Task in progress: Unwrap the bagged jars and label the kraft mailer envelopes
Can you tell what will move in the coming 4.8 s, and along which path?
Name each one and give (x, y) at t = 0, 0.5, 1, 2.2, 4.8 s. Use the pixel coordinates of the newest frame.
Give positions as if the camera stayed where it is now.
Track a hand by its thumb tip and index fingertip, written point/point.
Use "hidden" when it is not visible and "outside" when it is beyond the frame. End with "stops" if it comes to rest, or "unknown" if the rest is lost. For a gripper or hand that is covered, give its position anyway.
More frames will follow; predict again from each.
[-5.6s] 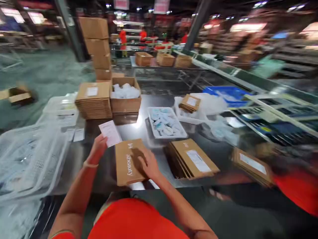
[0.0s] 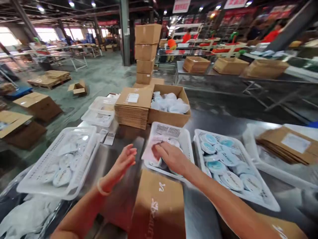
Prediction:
strip of shipping labels: (152, 151) (73, 184) (77, 177) outside outside
left hand: (136, 161)/(136, 150) (75, 185)/(81, 179) (79, 175)/(82, 174) outside outside
right hand: (156, 150)/(151, 151) (100, 117)/(100, 120) (89, 129)/(92, 129) outside outside

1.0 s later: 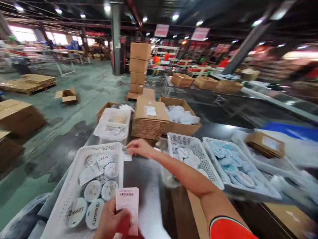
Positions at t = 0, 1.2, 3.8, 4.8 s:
strip of shipping labels: (127, 210) outside outside outside
left hand: (131, 208)/(130, 205) outside outside outside
right hand: (128, 148)/(128, 148) outside outside outside/(212, 230)

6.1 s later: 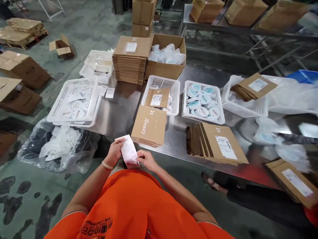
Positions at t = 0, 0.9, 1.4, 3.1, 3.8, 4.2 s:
strip of shipping labels: (128, 151) (145, 150) (138, 157) (122, 148) (135, 152) (144, 152)
left hand: (128, 138)/(128, 138) (147, 160)/(147, 155) (137, 163)/(136, 161) (123, 147)/(122, 142) (140, 164)/(139, 160) (147, 159)/(146, 156)
right hand: (134, 159)/(135, 157) (157, 127)/(156, 128) (154, 120)/(158, 113) (127, 152)/(129, 148) (145, 145)/(143, 147) (154, 120)/(155, 119)

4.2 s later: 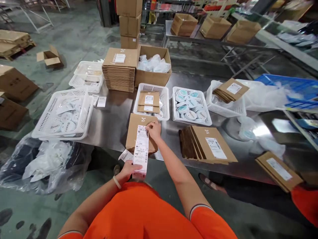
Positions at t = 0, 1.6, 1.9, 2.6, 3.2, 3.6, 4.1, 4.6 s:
strip of shipping labels: (140, 161) hidden (122, 158) (132, 165) (135, 158) (136, 156) (141, 158) (133, 168)
kraft mailer envelope: (142, 132) (147, 131) (156, 103) (151, 101) stops
right hand: (147, 127)/(147, 126) (158, 140)/(160, 139) (156, 123)/(161, 117) (133, 161)/(135, 159) (138, 156)/(141, 157) (141, 152)/(140, 155) (151, 131)/(151, 134) (140, 130)/(145, 122)

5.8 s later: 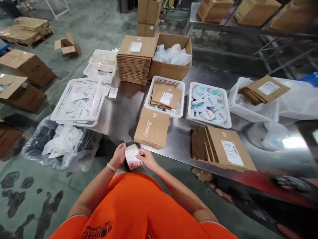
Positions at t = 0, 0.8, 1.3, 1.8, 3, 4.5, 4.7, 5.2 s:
strip of shipping labels: (133, 157) (142, 156) (144, 154) (132, 149) (137, 156) hidden (129, 146) (137, 151)
kraft mailer envelope: hidden hidden hidden hidden (152, 127) (152, 127) (152, 128) (163, 114)
left hand: (128, 142)/(127, 141) (147, 156)/(145, 150) (146, 163)/(144, 160) (132, 147)/(133, 142) (131, 143)/(130, 141) unknown
right hand: (136, 157)/(137, 155) (150, 149)/(147, 152) (157, 123)/(158, 122) (150, 125)/(155, 118) (138, 154)/(140, 151) (141, 130)/(146, 121) (157, 127)/(164, 121) (175, 122)/(178, 119)

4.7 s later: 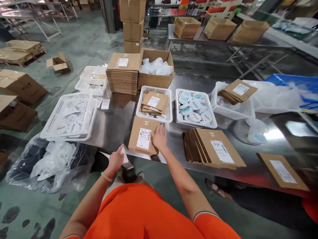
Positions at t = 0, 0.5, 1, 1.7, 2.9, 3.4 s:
strip of shipping labels: (124, 156) (132, 161) (126, 161) (136, 167) (127, 165) (135, 160)
kraft mailer envelope: (145, 135) (153, 121) (153, 105) stops
kraft mailer envelope: hidden (143, 136) (143, 136) (143, 136) (143, 136) (151, 132)
left hand: (123, 155)/(123, 147) (132, 156)/(134, 151) (127, 156)/(124, 150) (137, 163)/(135, 156) (127, 161)/(128, 162) (134, 155)/(136, 151)
right hand: (150, 133)/(155, 127) (165, 127)/(168, 124) unknown

